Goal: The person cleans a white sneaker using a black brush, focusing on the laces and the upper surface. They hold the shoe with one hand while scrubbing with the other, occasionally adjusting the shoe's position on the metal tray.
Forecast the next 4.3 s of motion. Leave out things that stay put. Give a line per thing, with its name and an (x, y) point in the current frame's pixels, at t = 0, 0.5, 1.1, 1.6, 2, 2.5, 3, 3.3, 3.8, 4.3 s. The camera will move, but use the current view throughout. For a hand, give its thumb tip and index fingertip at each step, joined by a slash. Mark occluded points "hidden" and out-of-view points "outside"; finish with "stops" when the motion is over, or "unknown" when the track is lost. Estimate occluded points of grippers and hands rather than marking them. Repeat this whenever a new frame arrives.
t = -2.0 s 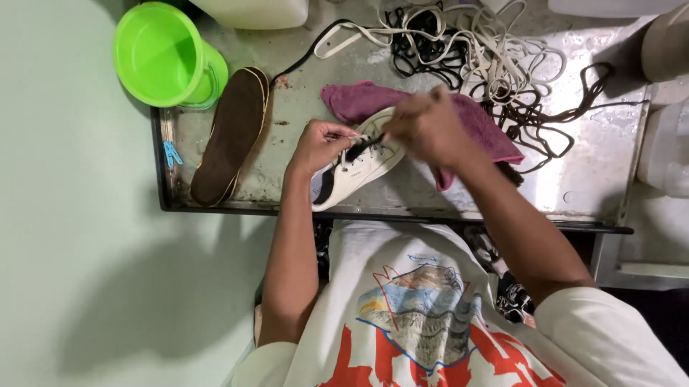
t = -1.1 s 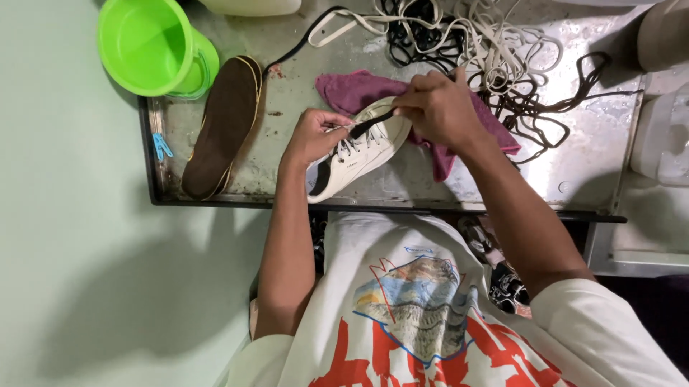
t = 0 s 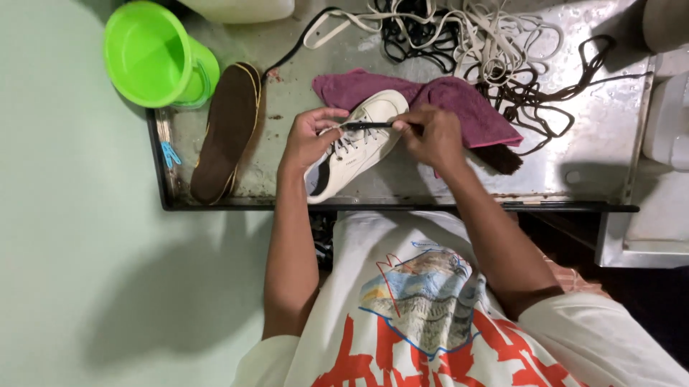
black brush: (385, 125) (374, 127) (386, 122) (371, 127) (360, 130) (374, 128) (516, 105) (632, 120) outside hidden
left hand: (341, 135)/(348, 109) (343, 137)/(323, 105) (336, 133)/(314, 107) (337, 135)/(317, 110) (334, 141)/(308, 117) (334, 139)/(306, 119) (306, 143)/(297, 133) (316, 158)/(302, 144) (315, 141)/(311, 136) (316, 135)/(319, 140)
right hand: (399, 128)/(396, 121) (384, 130)/(381, 126) (397, 124)/(395, 120) (381, 130)/(379, 127) (371, 130)/(366, 129) (386, 126)/(383, 124) (526, 118)/(519, 100) (646, 147)/(646, 121) outside unknown

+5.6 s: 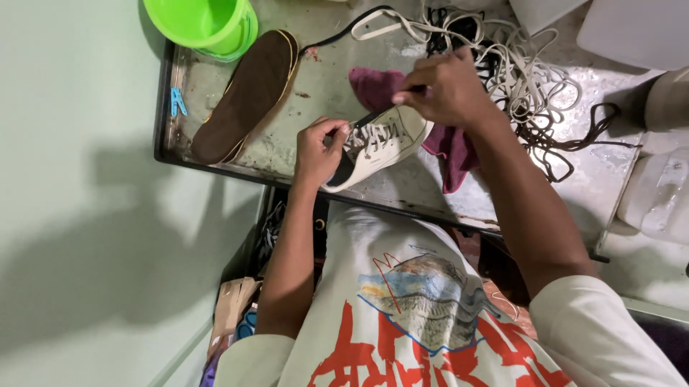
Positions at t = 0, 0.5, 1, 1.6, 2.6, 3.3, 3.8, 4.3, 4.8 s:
white sneaker: (377, 146) (375, 149) (371, 153) (415, 138) (408, 155) (416, 167) (408, 167) (409, 168) (412, 140)
black brush: (390, 109) (382, 116) (375, 124) (484, 137) (467, 129) (472, 132) (434, 136) (452, 123) (482, 139)
left hand: (346, 131)/(350, 126) (345, 131)/(349, 126) (346, 131)/(349, 126) (384, 144)/(372, 133) (419, 163)/(405, 126) (425, 149)/(424, 150) (420, 146)/(417, 147) (426, 153)/(427, 156) (438, 125)/(439, 121)
right hand: (391, 104)/(402, 98) (392, 108)/(396, 107) (387, 119)/(392, 120) (445, 163)/(470, 162) (439, 157)/(462, 151) (441, 158)/(465, 156) (424, 167)/(445, 160) (441, 165)/(460, 151) (435, 145)/(458, 162)

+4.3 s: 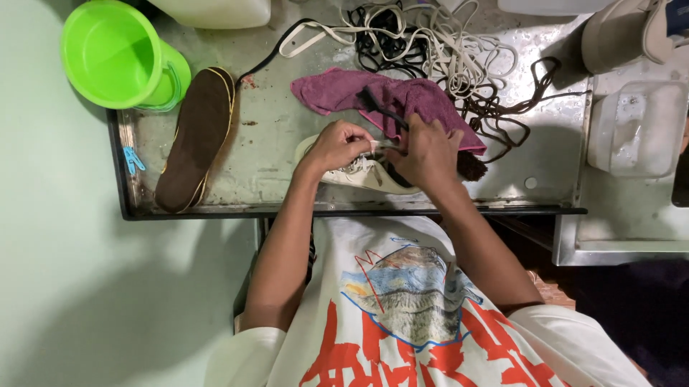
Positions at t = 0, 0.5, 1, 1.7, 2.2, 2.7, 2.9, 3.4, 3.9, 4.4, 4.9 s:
white sneaker: (360, 170) (353, 142) (321, 128) (320, 129) (333, 136) (324, 129) (317, 128) (287, 135) (293, 132) (301, 135) (304, 136)
black brush: (392, 115) (422, 125) (370, 151) (394, 137) (675, 157) (651, 153) (557, 130) (390, 138) (341, 126) (369, 130) (364, 134)
left hand: (371, 151)/(375, 153) (374, 123)/(374, 118) (336, 187)/(327, 157) (334, 168)/(338, 163) (332, 165)/(337, 164) (315, 164)/(315, 161) (320, 169)/(324, 168) (328, 224)/(314, 180) (301, 191)/(297, 176) (320, 158)/(328, 153) (324, 148)/(334, 157)
right hand: (392, 158)/(407, 141) (380, 141)/(405, 153) (337, 163)/(361, 170) (373, 166)/(393, 166) (657, 180)/(670, 159) (645, 172)/(647, 159) (566, 153)/(564, 137) (402, 151)/(398, 139) (322, 157)/(337, 147) (342, 154)/(352, 147) (340, 158)/(351, 150)

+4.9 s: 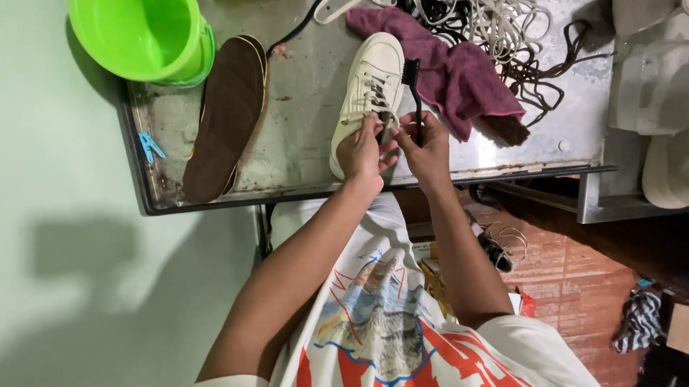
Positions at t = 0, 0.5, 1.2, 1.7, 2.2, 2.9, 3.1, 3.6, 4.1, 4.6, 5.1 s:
black brush: (417, 101) (407, 101) (411, 84) (423, 100) (441, 149) (428, 153) (424, 152) (417, 152) (416, 143) (425, 144) (424, 150)
left hand: (377, 118)/(383, 128) (386, 137)/(384, 132) (389, 157)/(389, 137) (389, 148)/(389, 144) (395, 150)/(400, 151) (387, 151)/(397, 146) (381, 150)/(391, 143) stops
right hand: (390, 129)/(401, 120) (384, 127)/(392, 119) (393, 121)/(394, 104) (402, 130)/(405, 113) (456, 162)/(451, 147) (442, 165)/(434, 150) (440, 168)/(434, 153) (429, 162)/(420, 147) (429, 156)/(420, 141) (437, 159)/(430, 146) (440, 162)/(435, 150)

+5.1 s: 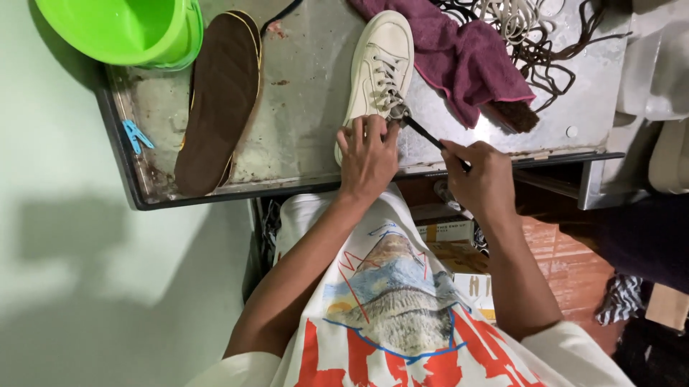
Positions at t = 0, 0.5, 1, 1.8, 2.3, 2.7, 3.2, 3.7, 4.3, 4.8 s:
black brush: (431, 137) (435, 133) (432, 123) (442, 121) (421, 130) (444, 119) (441, 122) (433, 129) (457, 136) (472, 122)
left hand: (387, 132)/(393, 130) (387, 132)/(391, 133) (386, 135)/(391, 134) (386, 135)/(392, 132) (384, 134)/(386, 141) (384, 134)/(383, 146) (384, 133)/(384, 145) (384, 134)/(385, 144) (401, 142)/(389, 136) (379, 116)/(387, 92)
right hand: (447, 149)/(443, 137) (455, 136)/(449, 126) (448, 132)/(444, 125) (449, 126)/(452, 122) (430, 135)/(433, 130) (450, 130)/(453, 124) (446, 131)/(447, 127) (443, 135)/(445, 133) (468, 146)/(470, 138) (469, 137)/(478, 124)

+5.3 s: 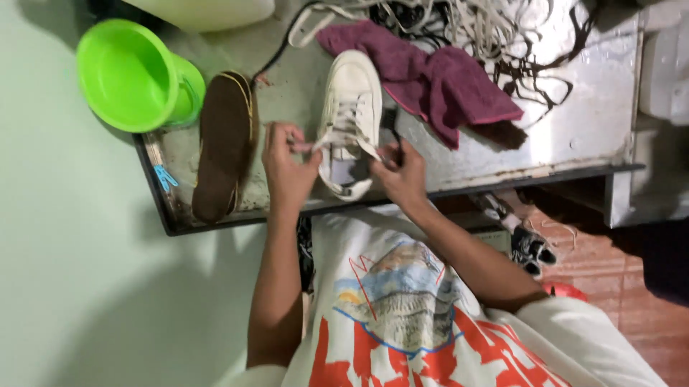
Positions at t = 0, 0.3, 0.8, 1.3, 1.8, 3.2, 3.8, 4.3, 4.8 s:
white sneaker: (349, 125) (341, 130) (343, 132) (341, 130) (327, 129) (321, 133) (329, 128) (354, 142) (370, 153)
black brush: (397, 140) (420, 134) (413, 136) (498, 125) (654, 140) (621, 137) (685, 134) outside outside
left hand: (318, 151)/(303, 147) (307, 167)/(295, 169) (315, 169)/(303, 166) (318, 164)/(308, 136) (301, 162)/(298, 152) (297, 140)/(309, 144) (317, 166)/(306, 135) (350, 176)/(342, 145) (362, 174)/(360, 140)
right hand: (371, 164)/(384, 154) (392, 159)/(397, 150) (387, 160)/(393, 152) (485, 146)/(491, 132) (640, 152)/(643, 143) (615, 154)/(621, 144) (670, 161)/outside outside outside

